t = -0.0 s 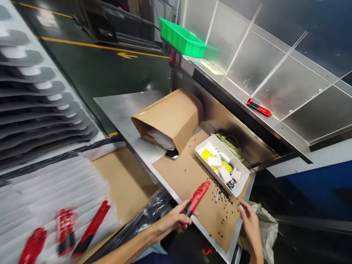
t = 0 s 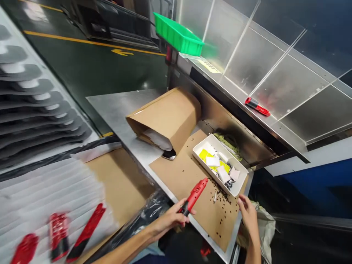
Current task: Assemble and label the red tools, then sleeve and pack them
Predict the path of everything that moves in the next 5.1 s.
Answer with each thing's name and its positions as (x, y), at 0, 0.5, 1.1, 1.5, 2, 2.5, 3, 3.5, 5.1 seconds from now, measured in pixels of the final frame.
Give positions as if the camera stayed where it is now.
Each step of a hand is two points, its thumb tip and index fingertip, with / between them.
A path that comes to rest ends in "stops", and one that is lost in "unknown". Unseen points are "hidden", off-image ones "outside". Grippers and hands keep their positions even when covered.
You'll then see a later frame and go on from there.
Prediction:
red tool housing with black grip: (194, 197) (197, 189) (224, 223) (230, 238) (232, 249) (237, 244) (235, 240) (235, 239) (241, 250)
white wiping pad: (223, 175) (232, 167) (238, 215) (234, 240) (240, 254) (236, 249) (236, 247) (260, 232) (268, 256)
left hand: (186, 222)/(193, 200) (195, 188)/(198, 188) (223, 211)/(222, 230) (228, 224)/(229, 247) (231, 238)/(233, 260) (229, 218)/(238, 246) (228, 213)/(237, 243) (232, 214)/(235, 244) (232, 256)/(233, 252)
right hand: (238, 199)/(235, 196) (231, 174)/(234, 167) (234, 226)/(233, 209) (240, 251)/(236, 228) (246, 263)/(241, 242) (241, 256)/(239, 236) (240, 250)/(240, 232) (252, 242)/(251, 228) outside/(257, 246)

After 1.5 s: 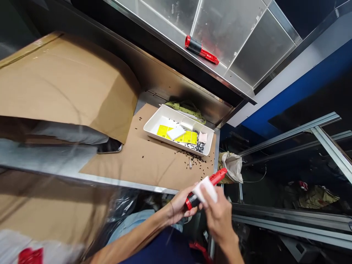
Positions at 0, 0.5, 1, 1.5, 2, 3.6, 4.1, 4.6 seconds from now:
red tool housing with black grip: (204, 190) (207, 196) (211, 190) (209, 188) (208, 188) (215, 191) (216, 191) (214, 188)
white wiping pad: (206, 190) (213, 196) (208, 196) (208, 194) (226, 173) (233, 184) (234, 180) (237, 178)
left hand: (200, 181)/(204, 196) (206, 189)/(210, 202) (200, 176)/(213, 190) (197, 173)/(211, 189) (200, 173)/(210, 191) (209, 200)/(210, 196) (210, 199)/(208, 198) (212, 192)/(211, 194)
right hand: (213, 194)/(207, 180) (218, 199)/(212, 188) (214, 197)/(210, 185) (213, 193)/(210, 182) (221, 183)/(220, 173) (228, 194)/(226, 182) (232, 187)/(229, 177) (232, 190)/(230, 179)

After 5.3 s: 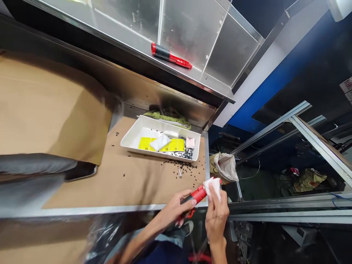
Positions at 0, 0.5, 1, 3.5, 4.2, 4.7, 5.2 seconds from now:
red tool housing with black grip: (200, 195) (197, 189) (195, 189) hidden (155, 200) (156, 199) (154, 201)
white wiping pad: (213, 188) (219, 171) (201, 182) (164, 186) (166, 189) (168, 181) (163, 187)
left hand: (200, 199)/(199, 198) (194, 187)/(196, 197) (194, 181)/(196, 194) unknown
right hand: (216, 188)/(213, 177) (215, 184)/(214, 175) (206, 184)/(205, 174) (169, 194)/(164, 189) (174, 190)/(172, 183) (172, 191)/(171, 182) (171, 189)/(166, 182)

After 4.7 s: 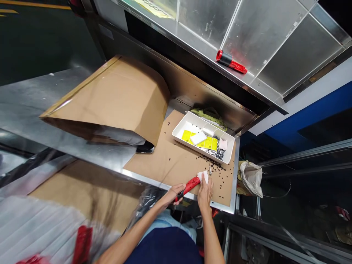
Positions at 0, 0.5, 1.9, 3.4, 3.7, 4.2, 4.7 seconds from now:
red tool housing with black grip: (189, 188) (187, 189) (187, 187) (205, 172) (215, 184) (219, 194) (222, 194)
white wiping pad: (203, 177) (199, 181) (211, 150) (221, 150) stops
metal nail clipper: (210, 169) (210, 169) (210, 169) (230, 201) (236, 215) (225, 223) (225, 220)
left hand: (188, 183)/(186, 191) (186, 182)/(186, 189) (186, 184)/(186, 191) (199, 168)/(210, 164) (213, 185)/(216, 169) (219, 196)/(221, 178) (222, 196)/(222, 178)
right hand: (202, 186)/(201, 176) (200, 184)/(197, 175) (209, 157)/(210, 147) (234, 201)/(227, 195) (237, 226)/(241, 211) (222, 235)/(231, 235) (223, 230)/(231, 231)

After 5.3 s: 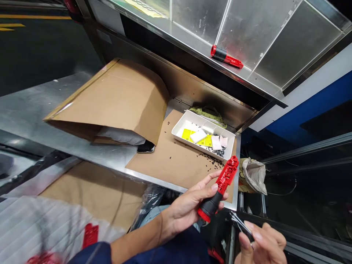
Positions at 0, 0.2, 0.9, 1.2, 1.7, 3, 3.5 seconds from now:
red tool housing with black grip: (220, 188) (220, 190) (223, 193) (223, 194) (224, 195) stops
metal nail clipper: (240, 224) (228, 218) (233, 226) (229, 223) (235, 225) (238, 227) (232, 225)
left hand: (220, 187)/(222, 174) (221, 189)/(223, 176) (224, 193)/(226, 178) (225, 193)/(226, 180) (225, 192)/(229, 181) (225, 192)/(229, 179) (226, 192)/(231, 183)
right hand: (236, 231)/(245, 238) (226, 227)/(235, 230) (231, 235)/(241, 239) (226, 232)/(234, 234) (232, 236)/(243, 239) (233, 234)/(242, 238) (232, 234)/(239, 239)

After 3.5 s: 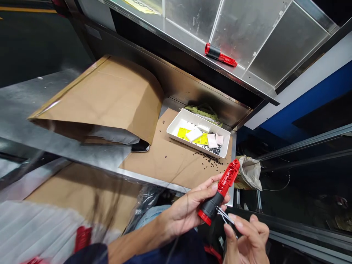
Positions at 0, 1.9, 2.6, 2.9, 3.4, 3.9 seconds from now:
red tool housing with black grip: (221, 191) (221, 191) (217, 184) (198, 164) (197, 165) (204, 171)
metal nail clipper: (226, 217) (235, 219) (247, 199) (209, 169) (210, 162) (210, 162)
left hand: (220, 186)/(226, 178) (223, 188)/(227, 177) (215, 178)/(221, 172) (199, 162)/(208, 159) (212, 172)/(208, 156) (221, 183)/(217, 172)
right hand: (227, 226)/(233, 230) (230, 227)/(238, 231) (242, 205)/(254, 199) (208, 168)/(209, 163) (217, 184)/(213, 181) (222, 183)/(217, 184)

